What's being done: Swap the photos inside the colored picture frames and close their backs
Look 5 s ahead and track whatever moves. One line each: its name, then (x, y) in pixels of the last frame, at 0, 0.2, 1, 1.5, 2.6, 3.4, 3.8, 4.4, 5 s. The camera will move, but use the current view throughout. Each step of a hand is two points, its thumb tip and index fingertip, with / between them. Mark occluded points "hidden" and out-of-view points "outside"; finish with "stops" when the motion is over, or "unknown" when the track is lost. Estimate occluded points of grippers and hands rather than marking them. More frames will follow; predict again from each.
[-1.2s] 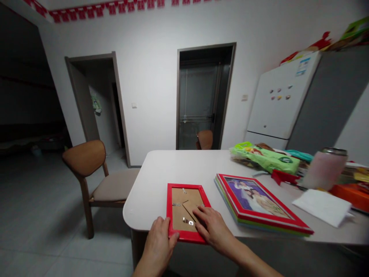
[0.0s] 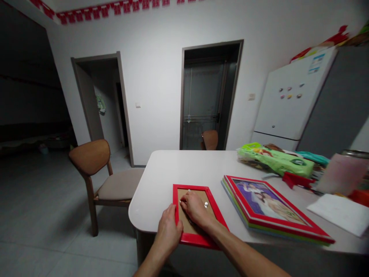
red picture frame: (197, 215) (199, 216) (200, 215) (206, 220) (206, 214) (207, 219) (209, 222) stops
brown backing board with stand: (196, 214) (196, 215) (200, 215) (176, 201) (151, 214) stops
photo of couple in red dress and dark suit: hidden hidden hidden (205, 223) (201, 206) (174, 212) (174, 212) (172, 196) (203, 206)
left hand: (179, 222)/(176, 205) (178, 222)/(176, 205) (180, 220)/(175, 205) (159, 200)/(161, 201) (218, 232)/(208, 205) (157, 221)/(157, 208) (159, 223)/(160, 212) (179, 227)/(182, 197) (188, 208)/(181, 196)
right hand: (183, 201)/(183, 205) (191, 194)/(191, 197) (203, 218)/(198, 209) (192, 200)/(189, 193) (217, 202)/(218, 189) (221, 210)/(217, 203) (205, 210)/(202, 200) (180, 189)/(178, 184) (212, 201)/(205, 190)

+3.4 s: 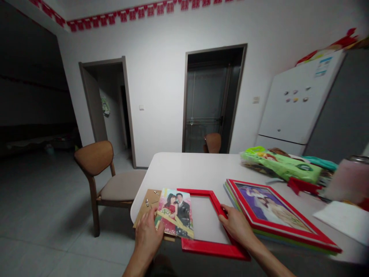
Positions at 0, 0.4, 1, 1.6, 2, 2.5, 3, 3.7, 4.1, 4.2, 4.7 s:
red picture frame: (208, 222) (209, 223) (209, 223) (209, 223) (209, 223) (203, 219) stops
brown backing board with stand: (149, 209) (149, 209) (149, 209) (149, 209) (149, 209) (149, 209) (154, 207) (207, 216) (207, 215) (206, 215) (203, 218)
photo of couple in red dress and dark suit: (175, 213) (176, 214) (173, 197) (204, 208) (207, 215) (201, 216) (201, 215) hidden hidden hidden hidden
left hand: (159, 221)/(158, 209) (160, 224)/(161, 213) (180, 229)/(183, 199) (189, 210)/(183, 197) (199, 247)/(190, 219) (195, 256)/(187, 220) (142, 233)/(145, 213) (203, 238)/(199, 224) (207, 252)/(198, 224) stops
right hand: (222, 213)/(219, 206) (206, 213)/(203, 202) (181, 191)/(179, 186) (213, 204)/(206, 192) (217, 204)/(208, 201) (211, 205)/(210, 203) (156, 232)/(158, 215) (221, 234)/(211, 219) (216, 218)/(209, 210) (214, 213)/(209, 210) (215, 212)/(209, 211)

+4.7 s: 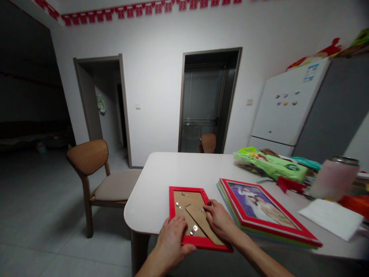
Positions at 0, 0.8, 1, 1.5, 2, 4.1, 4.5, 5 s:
red picture frame: (194, 216) (193, 215) (192, 214) (192, 217) (193, 220) (228, 191) (190, 173) (193, 175)
photo of couple in red dress and dark suit: hidden hidden hidden hidden hidden (228, 189) (189, 171) (191, 172)
stack of colored picture frames: (260, 209) (260, 209) (260, 209) (260, 209) (260, 209) (235, 214) (193, 188) (194, 180)
left hand: (196, 251)/(188, 224) (192, 250)/(185, 221) (191, 251)/(186, 224) (191, 254)/(186, 224) (191, 257)/(184, 222) (214, 209)/(214, 195) (179, 189)/(178, 178) (208, 162)/(188, 140)
right hand: (208, 210)/(202, 210) (196, 238)/(189, 239) (192, 222)/(185, 217) (180, 211)/(177, 212) (185, 193)/(187, 194) (248, 199)/(241, 202) (202, 176)/(198, 179) (211, 163)/(217, 140)

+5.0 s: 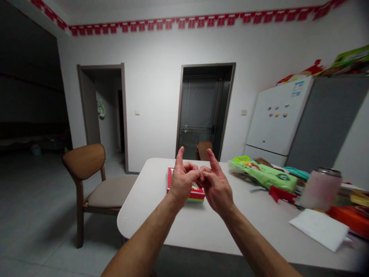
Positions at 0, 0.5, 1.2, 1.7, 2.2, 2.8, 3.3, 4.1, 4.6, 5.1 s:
red picture frame: (186, 182) (186, 182) (184, 183) (214, 211) (196, 237) (195, 237) (194, 237) stops
left hand: (199, 170)/(182, 148) (177, 162)/(190, 178) (177, 194)/(181, 199) (213, 239)/(215, 217) outside/(212, 251) outside/(213, 257) (178, 241)/(172, 217) (176, 239)/(171, 216) stops
right hand: (202, 171)/(208, 150) (207, 167)/(200, 180) (188, 200)/(184, 193) (226, 209)/(221, 197) (213, 234)/(203, 226) (214, 231)/(207, 221) (206, 224)/(203, 225) (185, 210)/(182, 207) (177, 220)/(174, 219) (191, 249)/(189, 251)

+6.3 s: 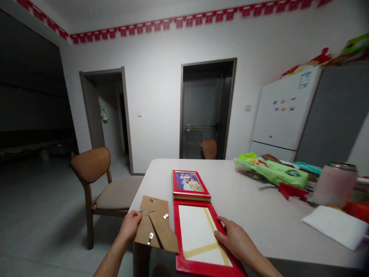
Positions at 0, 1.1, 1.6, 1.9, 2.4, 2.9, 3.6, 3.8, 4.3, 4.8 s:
red picture frame: (203, 236) (212, 236) (216, 240) (216, 242) (215, 241) (215, 241) (213, 240) stops
brown backing board with stand: (155, 222) (151, 225) (151, 225) (151, 225) (151, 225) (151, 225) (151, 225) (154, 225) (162, 220) (210, 237)
photo of couple in red dress and dark suit: (201, 234) (190, 203) (180, 228) (179, 230) (179, 207) (209, 226) (208, 233) (207, 234) (212, 236) hidden
left hand: (144, 214)/(143, 220) (194, 226)/(195, 210) (157, 239)/(155, 227) (162, 245)/(163, 227) (171, 228)/(178, 215) (188, 232)/(182, 217) (196, 275)/(195, 239) (164, 260)/(166, 226) (154, 235)/(162, 225) (209, 259)/(217, 246)
right hand: (220, 230)/(217, 219) (221, 223)/(220, 210) (227, 223)/(225, 219) (225, 223)/(223, 215) (199, 217)/(197, 210) (220, 216)/(211, 209) (216, 218)/(216, 218) (217, 218)/(217, 217) (170, 237)/(170, 219) (231, 262)/(222, 244)

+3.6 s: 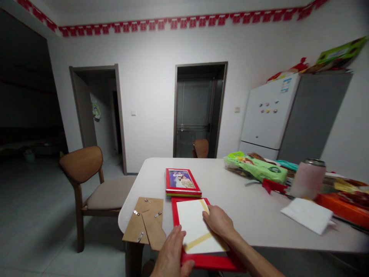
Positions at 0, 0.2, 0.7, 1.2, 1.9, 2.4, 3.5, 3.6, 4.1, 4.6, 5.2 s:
red picture frame: (202, 232) (201, 231) (201, 230) (201, 230) (200, 229) (201, 230) (198, 230) (197, 229) (196, 229) (194, 230) (196, 233)
brown backing board with stand: (146, 221) (146, 220) (154, 214) (198, 227) (199, 226) (200, 228) (195, 226) (195, 225) (194, 226) (192, 227) (194, 232)
left hand: (186, 265)/(186, 232) (155, 254)/(158, 221) (146, 231)/(154, 220) (198, 249)/(205, 237) (202, 273)/(198, 246) (203, 272)/(195, 238) (197, 272)/(193, 249) (197, 272)/(193, 246) (196, 274)/(192, 235) (195, 275)/(191, 235) (195, 276)/(192, 240)
right hand: (205, 211)/(206, 212) (206, 212)/(207, 211) (162, 231)/(162, 215) (218, 250)/(210, 235) (212, 228)/(207, 222) (211, 222)/(208, 227) (202, 248)/(197, 250) (204, 249)/(198, 251) (184, 218)/(182, 218) (183, 217)/(182, 221) (190, 202)/(191, 205)

